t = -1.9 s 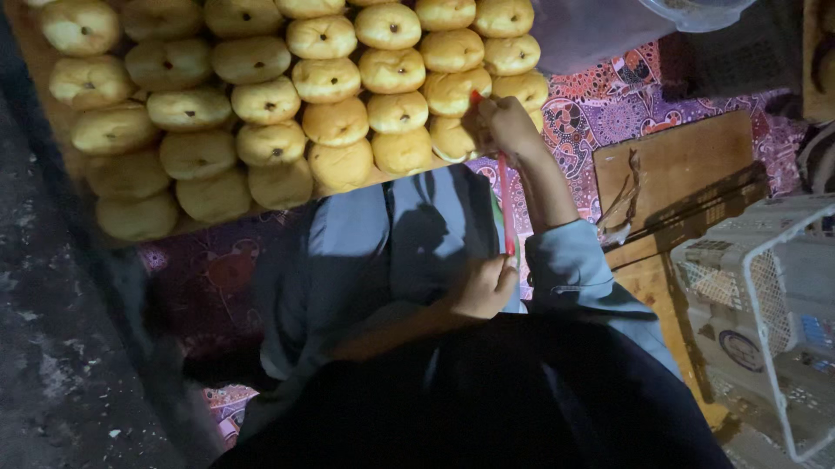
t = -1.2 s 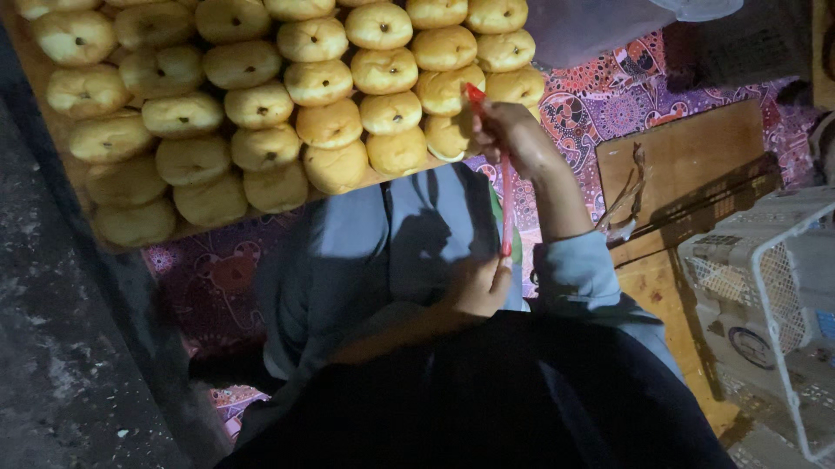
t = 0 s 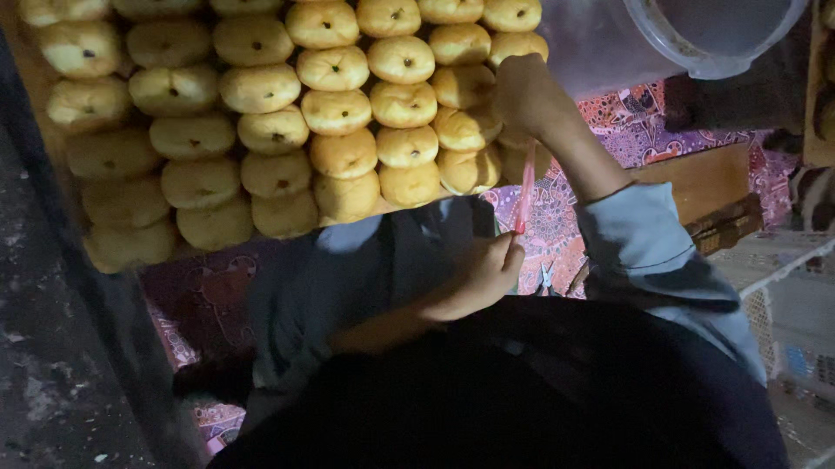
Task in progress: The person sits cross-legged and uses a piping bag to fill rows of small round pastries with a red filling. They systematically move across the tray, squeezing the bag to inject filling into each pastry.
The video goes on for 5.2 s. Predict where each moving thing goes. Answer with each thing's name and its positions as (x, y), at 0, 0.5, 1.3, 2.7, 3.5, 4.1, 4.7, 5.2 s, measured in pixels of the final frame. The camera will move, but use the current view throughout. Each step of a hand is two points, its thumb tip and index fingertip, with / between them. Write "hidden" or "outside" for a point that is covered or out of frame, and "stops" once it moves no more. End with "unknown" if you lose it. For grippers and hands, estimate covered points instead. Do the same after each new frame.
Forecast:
nearly empty thin red piping bag: (528, 176) (524, 175) (544, 198) hidden hidden hidden hidden hidden
translucent plastic bucket: (659, 36) (659, 36) (659, 36) outside (709, 62) (736, 38) outside (667, 194)
full piping bag of red filling: hidden hidden hidden (728, 6) (635, 47) (664, 84) outside (511, 338)
left hand: (520, 244)/(518, 250) (520, 237)/(519, 245) (516, 275)/(514, 278) (508, 277)/(503, 271) (599, 177)/(601, 163) (611, 139)/(625, 134) (730, 238)/(773, 144) (493, 362)/(497, 322)
right hand: (507, 100)/(512, 97) (487, 94)/(496, 99) (527, 95)/(524, 119) (748, 35)/(744, 37) (621, 123)/(639, 118) (715, 108)/(717, 107) outside (574, 314)/(574, 299)

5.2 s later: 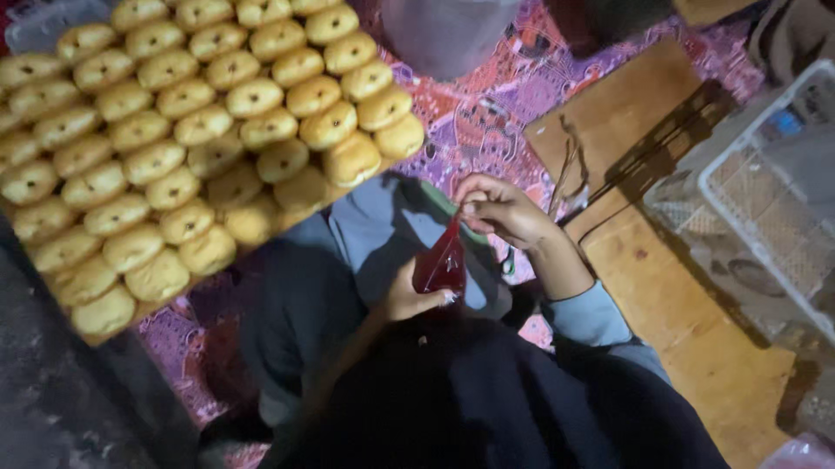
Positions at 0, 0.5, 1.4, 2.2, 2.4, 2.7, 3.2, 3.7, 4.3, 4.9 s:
full piping bag of red filling: (442, 264) (427, 284) (436, 279) (435, 283) (435, 284) (435, 285) (436, 285) (434, 281) (422, 265) (418, 250)
green and black scissors: (508, 264) (508, 264) (506, 240) (483, 227) (473, 253) (467, 253) (468, 257) (506, 223) (470, 213) (470, 213)
left hand: (448, 297)/(444, 262) (431, 250)/(442, 236) (444, 246)/(448, 245) (441, 240)/(445, 239) (439, 241)/(444, 242) (439, 243)/(445, 242) (442, 245)/(448, 246) (436, 239)/(442, 238) (447, 283)/(401, 246) (444, 278)/(407, 248)
right hand: (473, 215)/(462, 201) (443, 251)/(436, 250) (516, 235)/(525, 229) (493, 247)/(489, 229) (490, 286)/(479, 250) (489, 288)/(474, 254) (483, 283)/(470, 254) (510, 229)/(506, 213) (441, 241)/(440, 231) (405, 220)/(403, 201)

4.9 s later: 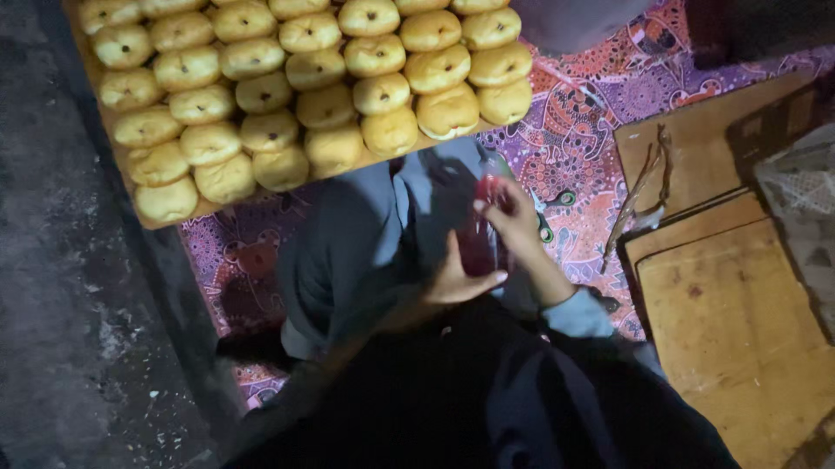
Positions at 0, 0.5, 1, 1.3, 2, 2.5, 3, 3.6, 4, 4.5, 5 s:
full piping bag of red filling: (481, 238) (535, 125) (531, 110) (531, 110) (528, 122) (518, 127) (525, 114) (524, 98) (527, 96) (525, 91) (530, 71)
left hand: (501, 276)/(466, 233) (547, 116)/(508, 88) (532, 94)/(520, 77) (531, 89)/(528, 75) (521, 110)/(517, 99) (515, 117)/(511, 104) (535, 112)/(525, 93) (521, 83)/(531, 79) (512, 82)/(528, 84) (523, 87)/(536, 87) (535, 62)/(551, 62)
right hand: (478, 203)/(482, 183) (463, 77)/(457, 69) (459, 80)/(467, 81) (455, 77)/(473, 83) (452, 67)/(458, 71) (450, 63)/(462, 68) (453, 67)/(453, 53) (457, 54)/(470, 48) (457, 48)/(474, 50) (449, 41)/(447, 40) (455, 39)/(455, 21)

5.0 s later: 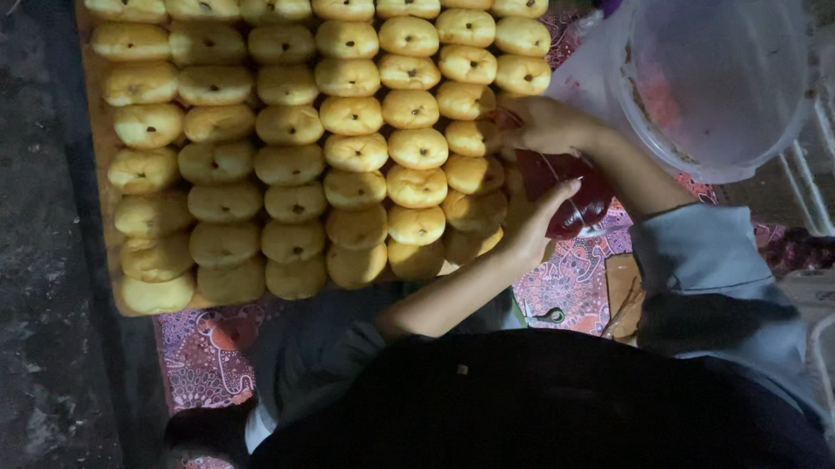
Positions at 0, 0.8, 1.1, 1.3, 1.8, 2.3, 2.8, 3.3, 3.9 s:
full piping bag of red filling: (564, 189) (561, 175) (562, 172) (573, 175) (572, 163) (565, 149) (562, 148) (577, 133) (568, 117)
left hand: (573, 185)/(582, 183) (558, 161)/(560, 156) (559, 163)/(561, 159) (580, 170)/(586, 169) (574, 160)/(570, 144) (565, 137)/(571, 146) (555, 134)/(556, 134) (578, 134)/(576, 131) (566, 105)/(572, 101)
right hand: (498, 143)/(498, 124) (496, 115)/(508, 123) (494, 111)/(510, 119) (508, 131)/(521, 129) (498, 112)/(496, 96) (500, 96)/(502, 86) (494, 87)/(500, 83) (519, 84)/(517, 78) (509, 61)/(527, 52)

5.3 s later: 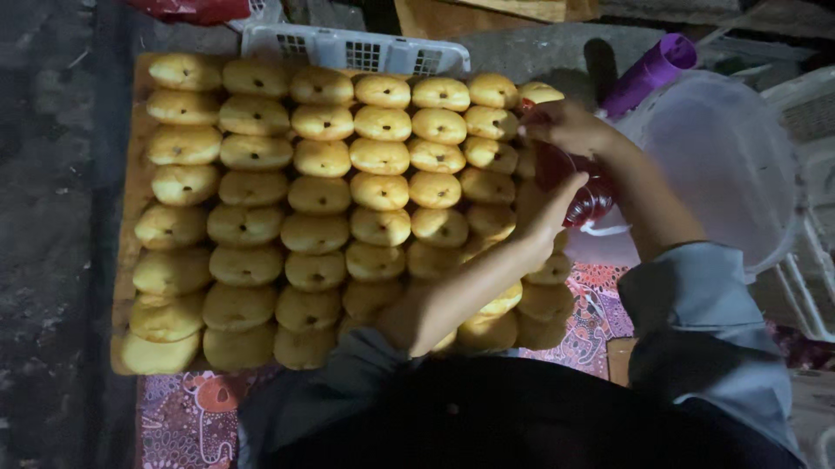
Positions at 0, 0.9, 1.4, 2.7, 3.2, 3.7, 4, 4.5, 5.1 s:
full piping bag of red filling: (574, 180) (576, 169) (562, 168) (566, 160) (560, 160) (562, 191) (516, 305) (398, 422) (375, 429)
left hand: (578, 181)/(573, 177) (573, 160)/(577, 155) (553, 152)/(550, 151) (567, 156)/(555, 151) (561, 155)/(549, 153) (573, 207)/(560, 193) (522, 349)/(489, 299) (395, 421)/(412, 421) (365, 419)/(389, 409)
right hand: (523, 134)/(525, 127) (525, 116)/(532, 110) (523, 107)/(537, 112) (534, 92)/(534, 89) (529, 96)/(535, 91) (550, 126)/(543, 120) (520, 266)/(519, 252) (385, 373)/(383, 356) (375, 354)/(374, 356)

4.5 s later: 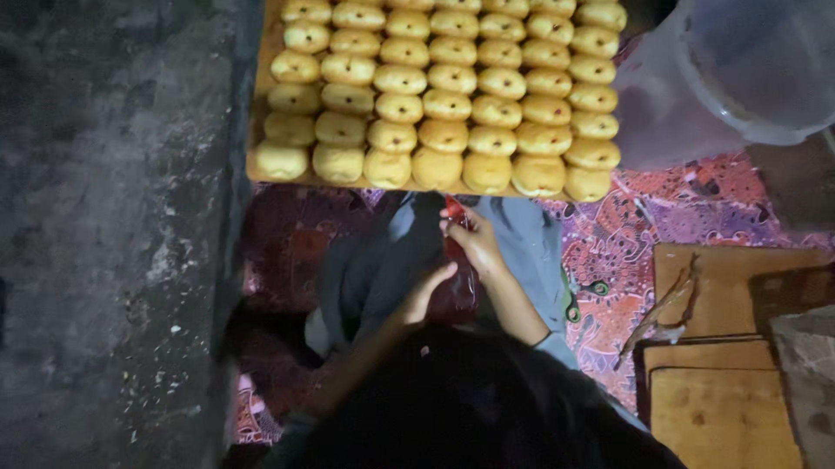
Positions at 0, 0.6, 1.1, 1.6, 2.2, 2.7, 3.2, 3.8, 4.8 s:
full piping bag of red filling: (453, 271) (432, 276) (431, 279) (432, 282) (429, 272) (452, 281) (470, 246) (473, 242) (480, 236)
left hand: (451, 266)/(465, 271) (426, 261)/(445, 262) (425, 267)/(440, 267) (425, 271)/(440, 273) (419, 258)/(435, 258) (450, 279)/(459, 275) (468, 240)/(473, 226) (463, 228)/(479, 227) (483, 229)/(483, 212)
right hand: (445, 229)/(445, 218) (437, 216)/(436, 220) (435, 219)/(436, 222) (429, 212)/(427, 220) (438, 202)/(432, 218) (444, 217)/(447, 213) (453, 180)/(463, 180) (446, 171)/(452, 168) (472, 178)/(477, 170)

